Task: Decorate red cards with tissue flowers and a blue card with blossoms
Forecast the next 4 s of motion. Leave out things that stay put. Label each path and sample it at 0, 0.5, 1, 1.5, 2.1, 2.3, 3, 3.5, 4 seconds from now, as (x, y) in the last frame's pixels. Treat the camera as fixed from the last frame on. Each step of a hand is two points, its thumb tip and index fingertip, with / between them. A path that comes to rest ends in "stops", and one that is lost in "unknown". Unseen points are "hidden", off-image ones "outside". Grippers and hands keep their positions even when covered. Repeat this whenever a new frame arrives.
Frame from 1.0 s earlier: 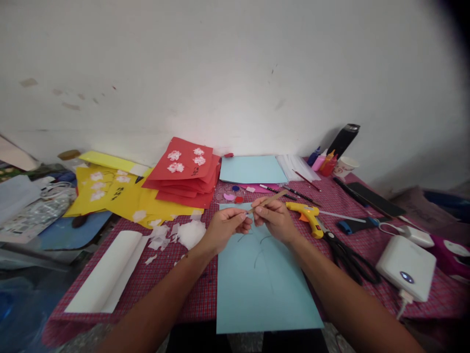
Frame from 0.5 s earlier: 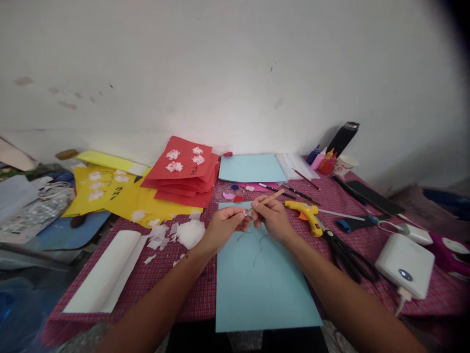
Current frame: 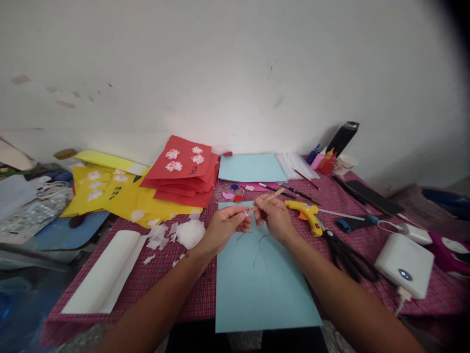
wooden-handled paintbrush: (266, 201) (267, 201) (272, 201) (269, 200) (273, 198) (275, 196) (266, 201) stops
small white tissue piece: (248, 213) (247, 211) (250, 211) (247, 211) (237, 213) (227, 219) hidden hidden hidden
left hand: (249, 214)/(249, 210) (250, 213)/(250, 210) (253, 212)/(253, 209) (251, 212)/(249, 210) (239, 215)/(237, 210) (225, 212)/(226, 209) (192, 225)/(194, 225) (188, 243)/(189, 242) (181, 245)/(191, 242)
right hand: (258, 198)/(258, 205) (266, 194)/(265, 200) (270, 194)/(270, 199) (269, 194)/(262, 201) (271, 191)/(265, 199) (273, 189)/(269, 196) (261, 196)/(260, 203) (258, 198)/(257, 205) (257, 199)/(258, 206)

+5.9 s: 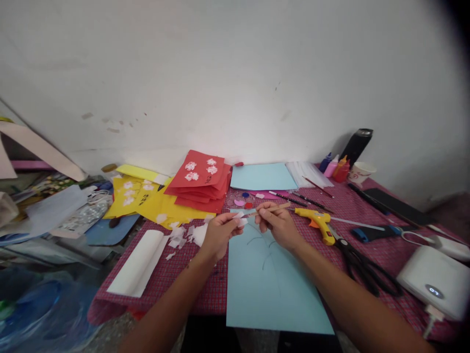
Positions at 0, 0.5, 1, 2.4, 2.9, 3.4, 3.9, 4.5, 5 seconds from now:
wooden-handled paintbrush: (266, 210) (264, 211) (266, 211) (265, 212) (272, 207) (276, 205) (273, 207) stops
left hand: (242, 219)/(241, 216) (242, 222)/(241, 217) (243, 219)/(243, 217) (247, 227)/(250, 224) (245, 225)/(245, 222) (231, 218)/(235, 212) (199, 217)/(203, 213) (193, 234)/(201, 231) (196, 233)/(199, 236)
right hand: (261, 210)/(258, 212) (259, 211)/(257, 214) (259, 213)/(256, 213) (254, 215)/(257, 222) (264, 205)/(266, 211) (266, 203)/(269, 209) (264, 205)/(267, 210) stops

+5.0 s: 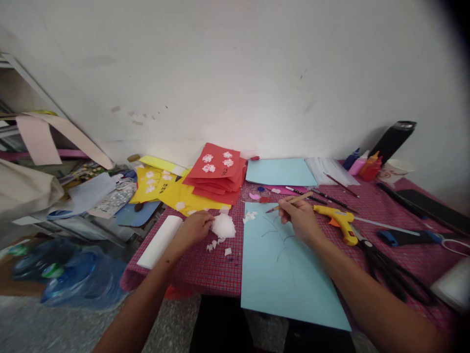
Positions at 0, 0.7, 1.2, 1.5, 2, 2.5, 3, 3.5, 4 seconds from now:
small white tissue piece: hidden (248, 205) (258, 204) (261, 205) (261, 207) (263, 210) (267, 217) stops
left hand: (212, 222)/(215, 224) (249, 205)/(243, 205) (262, 207)/(260, 202) (261, 208)/(262, 203) (260, 208)/(261, 200) (264, 212)/(265, 203) (268, 217)/(268, 205) (269, 220)/(269, 208) (269, 222)/(271, 209)
right hand: (279, 200)/(282, 207) (283, 201)/(283, 205) (278, 202)/(277, 205) (277, 202)/(277, 205) (278, 202)/(278, 206) (276, 203)/(276, 207) (277, 207)/(276, 206) (276, 210)/(273, 208) (271, 208)/(274, 212)

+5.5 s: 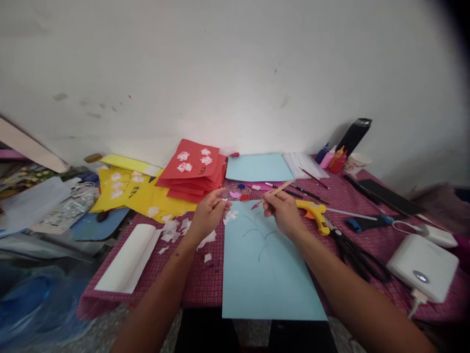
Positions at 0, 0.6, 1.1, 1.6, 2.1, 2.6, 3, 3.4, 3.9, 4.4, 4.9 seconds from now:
wooden-handled paintbrush: (272, 195) (269, 197) (265, 199) (265, 200) (265, 201) (265, 199) (264, 201) (265, 201) (260, 205) stops
small white tissue piece: hidden hidden hidden hidden hidden (197, 225) (210, 210) (237, 213) (238, 218) (238, 219) (242, 222)
left hand: (227, 202)/(227, 191) (197, 211)/(201, 207) (195, 237)/(199, 231) (194, 231)/(196, 236) (193, 239)/(202, 233) (195, 225)/(197, 230) (210, 210)/(209, 211) (239, 211)/(240, 211) (240, 216)/(242, 213) (242, 222)/(242, 211) (244, 223)/(245, 214)
right hand: (265, 194)/(267, 199) (262, 197)/(264, 204) (260, 199)/(260, 204) (258, 200)/(260, 206) (258, 200)/(259, 206) (258, 200)/(260, 207) (258, 201)/(257, 206) (259, 202)/(257, 203) (252, 206)/(252, 210) (252, 205)/(253, 209) (251, 210)/(250, 212)

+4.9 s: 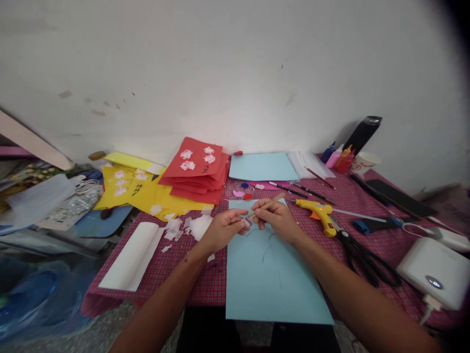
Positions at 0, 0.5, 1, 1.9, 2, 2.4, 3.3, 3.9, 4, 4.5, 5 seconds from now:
wooden-handled paintbrush: (264, 206) (265, 207) (264, 206) (263, 208) (263, 208) (264, 206) (275, 197) (274, 197) (271, 198) stops
small white tissue piece: (246, 222) (247, 225) (246, 223) (247, 225) (246, 225) (247, 222) (234, 209) hidden hidden hidden hidden
left hand: (248, 223)/(249, 213) (250, 226)/(251, 214) (250, 226)/(251, 214) (248, 228)/(250, 209) (249, 227)/(249, 209) (249, 225)/(250, 211) (232, 206)/(235, 194) (200, 212)/(204, 204) (193, 218)/(197, 214) (194, 244)/(204, 235) (195, 233)/(201, 236)
right hand: (255, 210)/(255, 212) (258, 214)/(255, 212) (256, 211)/(255, 215) (254, 213)/(253, 216) (255, 213)/(253, 216) (255, 211)/(254, 217) (267, 197)/(267, 202) (265, 198)/(265, 204) (264, 199)/(264, 204) stops

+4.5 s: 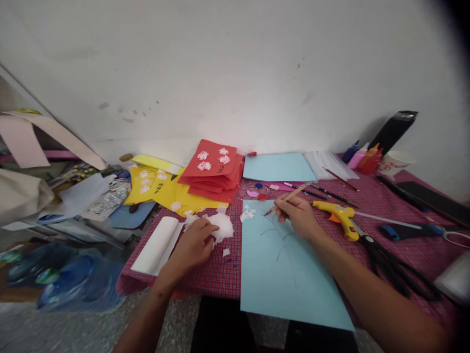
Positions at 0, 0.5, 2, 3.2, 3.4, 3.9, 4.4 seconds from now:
small white tissue piece: hidden hidden (254, 214) (256, 218) (259, 218) (263, 217) (265, 218)
left hand: (210, 238)/(219, 231) (212, 229)/(217, 231) (260, 219)/(257, 208) (260, 216)/(260, 212) (261, 217)/(262, 213) (265, 219)/(267, 218) (266, 220)/(270, 219)
right hand: (277, 201)/(276, 206) (277, 201)/(277, 206) (271, 207)/(269, 208) (270, 208)/(269, 210) (270, 208)/(270, 212) (274, 210)/(273, 211) (273, 212)/(271, 211)

